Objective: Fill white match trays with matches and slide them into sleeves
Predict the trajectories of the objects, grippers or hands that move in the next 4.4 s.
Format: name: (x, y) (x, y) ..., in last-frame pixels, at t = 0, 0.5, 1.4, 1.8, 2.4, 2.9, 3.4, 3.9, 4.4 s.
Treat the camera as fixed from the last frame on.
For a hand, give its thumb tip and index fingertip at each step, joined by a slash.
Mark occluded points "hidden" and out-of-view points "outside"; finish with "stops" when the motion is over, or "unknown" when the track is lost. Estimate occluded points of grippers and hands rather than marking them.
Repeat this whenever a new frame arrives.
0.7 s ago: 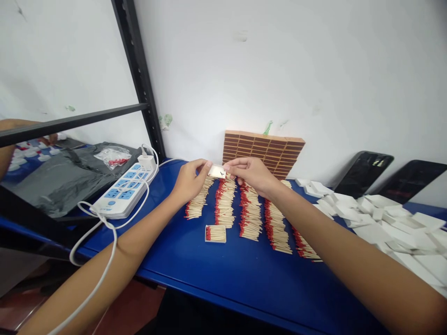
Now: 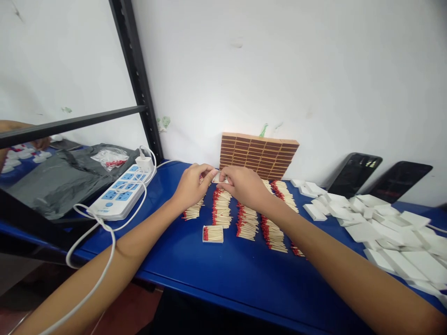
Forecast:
white match tray: (217, 177) (217, 177) (219, 181) (219, 180) (211, 170) stops
left hand: (217, 171)/(216, 178) (219, 174)/(218, 179) (220, 177)/(218, 181) (219, 175)/(216, 179) (206, 165)/(205, 169) (202, 163)/(201, 166) stops
right hand: (219, 184)/(222, 183) (222, 184)/(224, 182) (221, 190)/(223, 188) (224, 188)/(227, 187) (223, 187)/(227, 190) (229, 173)/(230, 171) (234, 170)/(234, 172) (229, 178)/(231, 179) (228, 174)/(228, 177)

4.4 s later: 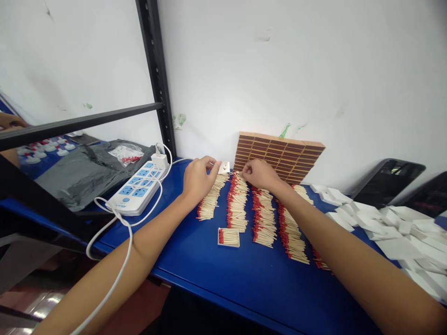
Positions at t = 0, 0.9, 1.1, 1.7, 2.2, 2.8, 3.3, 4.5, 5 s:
right hand: (243, 175)/(243, 178) (244, 173)/(240, 171) (245, 170)/(238, 166) (246, 175)/(246, 178) (245, 174)/(241, 175) (240, 170)/(238, 173) (229, 173)/(228, 169) (242, 174)/(242, 177) (239, 180)/(242, 180)

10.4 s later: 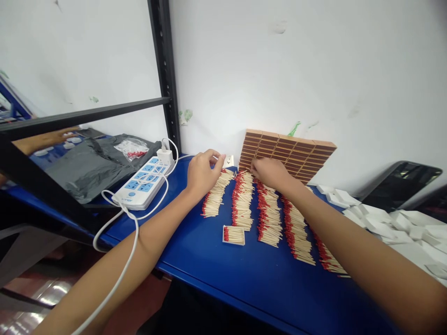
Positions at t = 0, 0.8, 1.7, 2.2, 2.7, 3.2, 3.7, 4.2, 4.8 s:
right hand: (253, 168)/(254, 171) (252, 174)/(254, 177) (247, 169)/(246, 170) (251, 171)/(250, 174) (237, 169)/(235, 171) (240, 173)/(238, 174) (238, 173)/(237, 175) (237, 175)/(237, 177) (235, 175)/(237, 177)

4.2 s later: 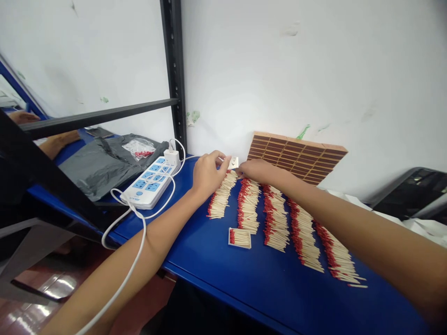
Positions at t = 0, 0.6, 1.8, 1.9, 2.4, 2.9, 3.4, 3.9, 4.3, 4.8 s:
right hand: (243, 176)/(243, 178) (242, 177)/(243, 178) (248, 172)/(244, 170) (252, 171)/(248, 169) (255, 176)/(257, 179) (250, 173)/(252, 175) (247, 176)/(245, 178) stops

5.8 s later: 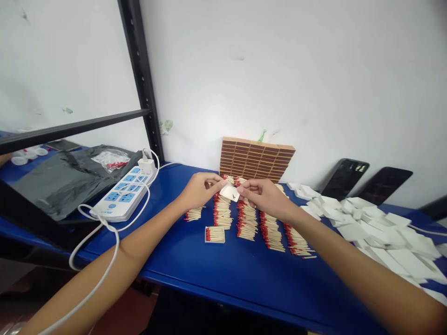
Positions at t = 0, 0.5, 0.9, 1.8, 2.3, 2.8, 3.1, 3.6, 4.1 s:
white match tray: (230, 193) (330, 201) hidden hidden hidden hidden hidden hidden hidden
white tray filled with matches: (215, 234) (215, 234) (215, 234) (232, 209) (248, 213) (246, 212) (247, 212) (245, 199) (207, 181)
left hand: (227, 180)/(225, 187) (225, 199)/(217, 198) (212, 246)/(211, 225) (229, 218)/(225, 209) (244, 221)/(243, 210) (244, 218)/(244, 207) (246, 220)/(245, 207) (220, 171)/(219, 169) (194, 157)/(192, 159)
right hand: (236, 188)/(238, 195) (327, 198)/(333, 203) (309, 191)/(306, 193) (274, 200)/(270, 205) (255, 207)/(252, 212) (257, 205)/(253, 213) (258, 208)/(254, 215) (254, 195)/(253, 204) (210, 178)/(213, 182)

